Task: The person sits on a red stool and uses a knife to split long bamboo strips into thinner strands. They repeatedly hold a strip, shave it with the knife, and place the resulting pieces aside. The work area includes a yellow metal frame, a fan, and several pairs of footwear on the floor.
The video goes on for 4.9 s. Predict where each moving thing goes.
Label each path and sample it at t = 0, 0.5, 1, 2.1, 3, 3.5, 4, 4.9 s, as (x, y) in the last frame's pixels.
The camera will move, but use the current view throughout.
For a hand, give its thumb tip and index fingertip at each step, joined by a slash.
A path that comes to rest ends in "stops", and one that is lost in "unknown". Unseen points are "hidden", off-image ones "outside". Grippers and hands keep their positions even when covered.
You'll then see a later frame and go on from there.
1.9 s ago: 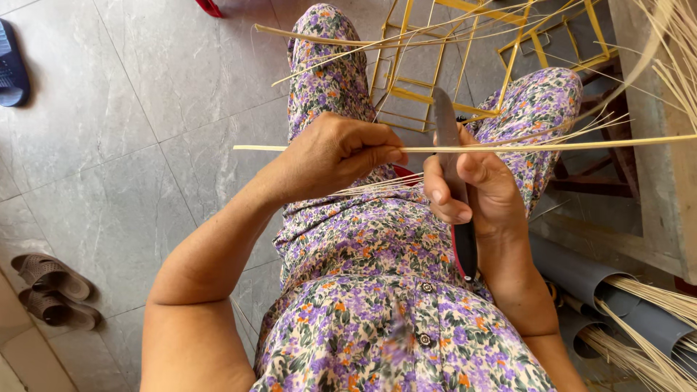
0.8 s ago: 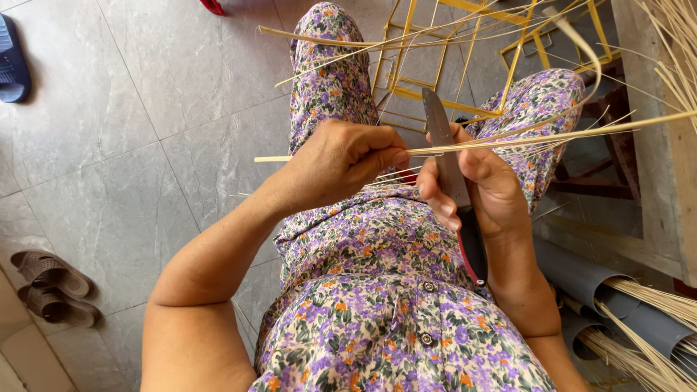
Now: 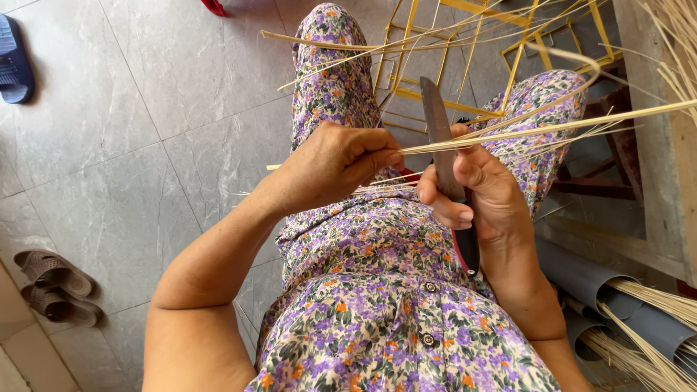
black-handled knife: (450, 177) (453, 173) (452, 172) (419, 200) (374, 216) (538, 129) (667, 94) outside
long bamboo strip: (490, 137) (499, 134) (505, 133) (543, 157) (544, 22) (548, 52) (585, 69) (658, 227)
left hand: (394, 155)/(393, 160) (391, 156)/(391, 163) (392, 154)/(388, 164) (409, 143)/(413, 87) (473, 82)/(477, 76) (417, 133)/(427, 128) (354, 155)/(367, 147) (364, 91)/(368, 83)
right hand: (469, 159)/(453, 132) (473, 156)/(449, 129) (474, 156)/(451, 128) (406, 152)/(399, 147) (346, 186)/(337, 185) (548, 110)/(508, 88) (662, 65)/(629, 65) outside

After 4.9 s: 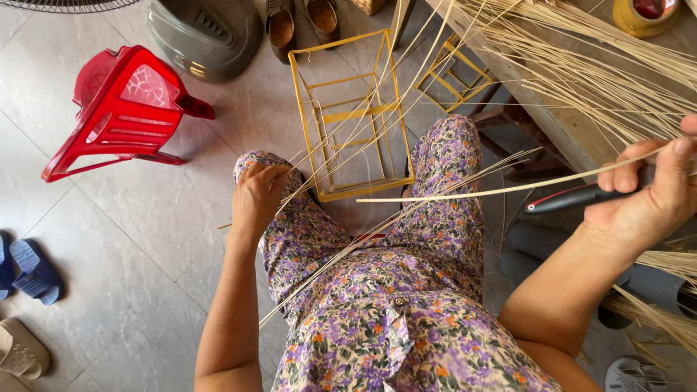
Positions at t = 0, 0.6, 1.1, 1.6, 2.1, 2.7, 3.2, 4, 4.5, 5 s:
black-handled knife: (643, 183) (516, 131) (490, 131) (359, 181) (370, 215) (364, 220) stops
long bamboo strip: (566, 179) (411, 168) (364, 192) (300, 202) (296, 230) (281, 263) (274, 271) (274, 277) (273, 271) (275, 270)
left hand: (285, 174)/(286, 165) (312, 233)/(324, 223) (225, 287)/(228, 261) (316, 204)/(310, 164) (331, 205)/(332, 177) (334, 208)/(333, 175) (330, 205)/(326, 177) (335, 200)/(331, 175) (334, 197)/(323, 172) (328, 193)/(320, 175)
right hand: (683, 144)/(676, 140) (502, 114)/(494, 113) (470, 115)/(470, 119) (328, 187)/(329, 186) (380, 201)/(352, 161) (373, 210)/(351, 166) (374, 210)/(350, 167) (369, 205)/(351, 164) (371, 196)/(346, 158) (366, 198)/(342, 161)

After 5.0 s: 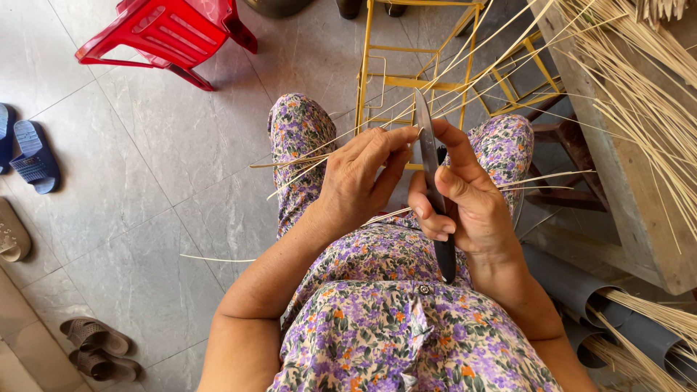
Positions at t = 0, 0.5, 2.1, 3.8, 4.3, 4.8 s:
black-handled knife: (435, 185) (446, 189) (435, 195) (418, 183) (372, 210) (442, 176)
long bamboo strip: (332, 212) (338, 212) (373, 184) (434, 88) (395, 71) (354, 52)
left hand: (408, 153)/(414, 129) (416, 152)/(425, 131) (434, 121)/(425, 103) (425, 108)/(428, 112) unknown
right hand: (448, 167)/(432, 123) (464, 166)/(439, 122) (442, 156)/(419, 124) (408, 142)/(393, 129) (356, 186)/(347, 183) (446, 145)/(440, 137)

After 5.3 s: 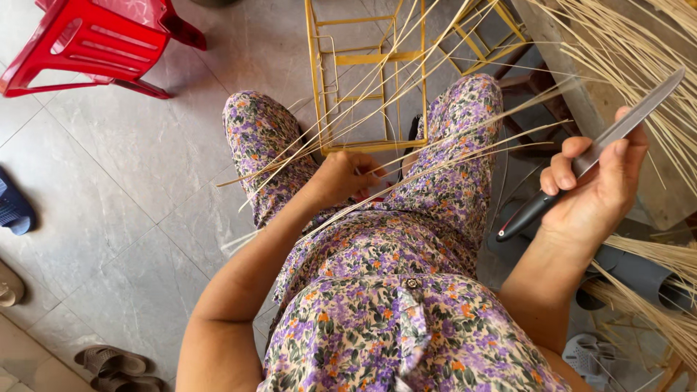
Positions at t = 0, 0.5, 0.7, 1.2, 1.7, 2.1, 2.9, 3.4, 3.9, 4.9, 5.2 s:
black-handled knife: (588, 159) (483, 154) (495, 130) (582, 134) (555, 143) (452, 165) (487, 128) (542, 97) (397, 124) (369, 152) (374, 159)
long bamboo strip: (403, 159) (399, 150) (394, 159) (355, 147) (383, 177) hidden hidden hidden hidden hidden hidden
long bamboo strip: hidden hidden hidden hidden hidden (381, 91) (380, 92) (439, 108) (331, 134) (237, 183) (210, 172)
left hand: (379, 180)/(382, 174) (367, 172)/(374, 164) (361, 181)/(368, 171) (281, 180)/(281, 172) (307, 200)/(297, 184) (340, 117)/(333, 109) (305, 143)/(307, 137) (241, 194)/(243, 186) (195, 123)/(191, 109) (297, 121)/(306, 87) (289, 114)/(292, 81)
right hand: (623, 149)/(624, 130) (474, 136)/(463, 124) (485, 109)/(477, 113) (589, 107)/(593, 93) (555, 117)/(552, 103) (431, 155)/(430, 142) (485, 102)/(471, 83) (554, 71)/(544, 50) (383, 111)/(369, 108) (374, 107)/(342, 91) (385, 130)/(349, 86)

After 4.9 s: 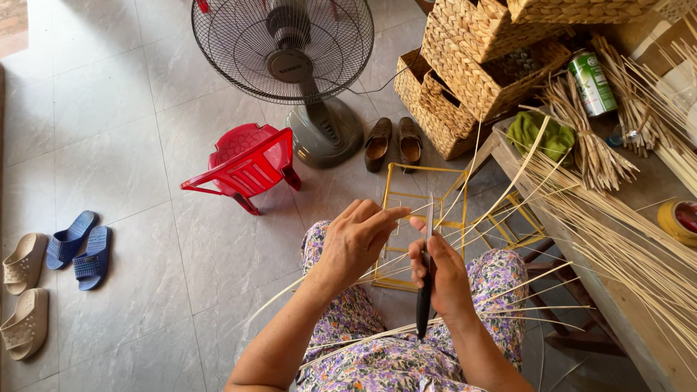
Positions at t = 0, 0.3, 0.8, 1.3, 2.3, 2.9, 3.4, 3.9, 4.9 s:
black-handled knife: (426, 267) (436, 263) (444, 262) (440, 265) (439, 277) (437, 279) (437, 277) (430, 277) (425, 275)
long bamboo strip: (332, 259) (336, 240) (349, 251) (350, 255) (351, 261) (351, 262) (351, 262) (358, 253) (373, 240)
left hand: (394, 227)/(407, 210) (394, 220)/(406, 203) (402, 229)/(413, 208) (409, 238)/(424, 214) (414, 235)/(429, 213) (412, 233)/(427, 214) (412, 234)/(426, 214) (409, 229)/(415, 215) (406, 228)/(409, 216)
right hand: (437, 236)/(415, 223) (447, 244)/(427, 217) (463, 254)/(447, 205) (457, 257)/(448, 212) (452, 257)/(446, 217) (453, 254)/(442, 217) (452, 250)/(441, 217) (441, 247)/(430, 217) (436, 252)/(422, 218)

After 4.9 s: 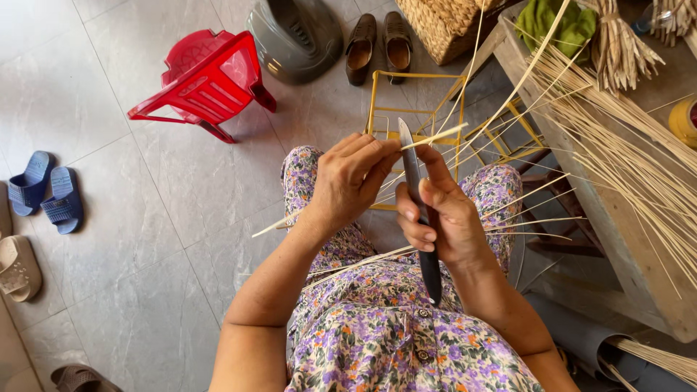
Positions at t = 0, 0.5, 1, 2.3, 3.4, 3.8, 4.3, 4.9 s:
black-handled knife: (420, 210) (423, 213) (418, 215) (389, 227) (402, 205) (391, 208) (387, 218) (429, 212)
long bamboo strip: (359, 174) (389, 155) (405, 143) (414, 109) (412, 124) (409, 115) (409, 99) (392, 99)
left hand: (398, 158)/(401, 143) (396, 162)/(399, 149) (415, 150)/(413, 132) (441, 96)/(446, 85) (407, 133)/(410, 118) (413, 118)/(412, 117) (432, 82)/(427, 90) (404, 67)/(401, 74)
right hand: (433, 184)/(417, 144) (436, 186)/(419, 146) (422, 178)/(408, 146) (368, 186)/(355, 170) (396, 167)/(384, 150) (386, 172)/(373, 154) (373, 186)/(362, 172) (428, 170)/(413, 158)

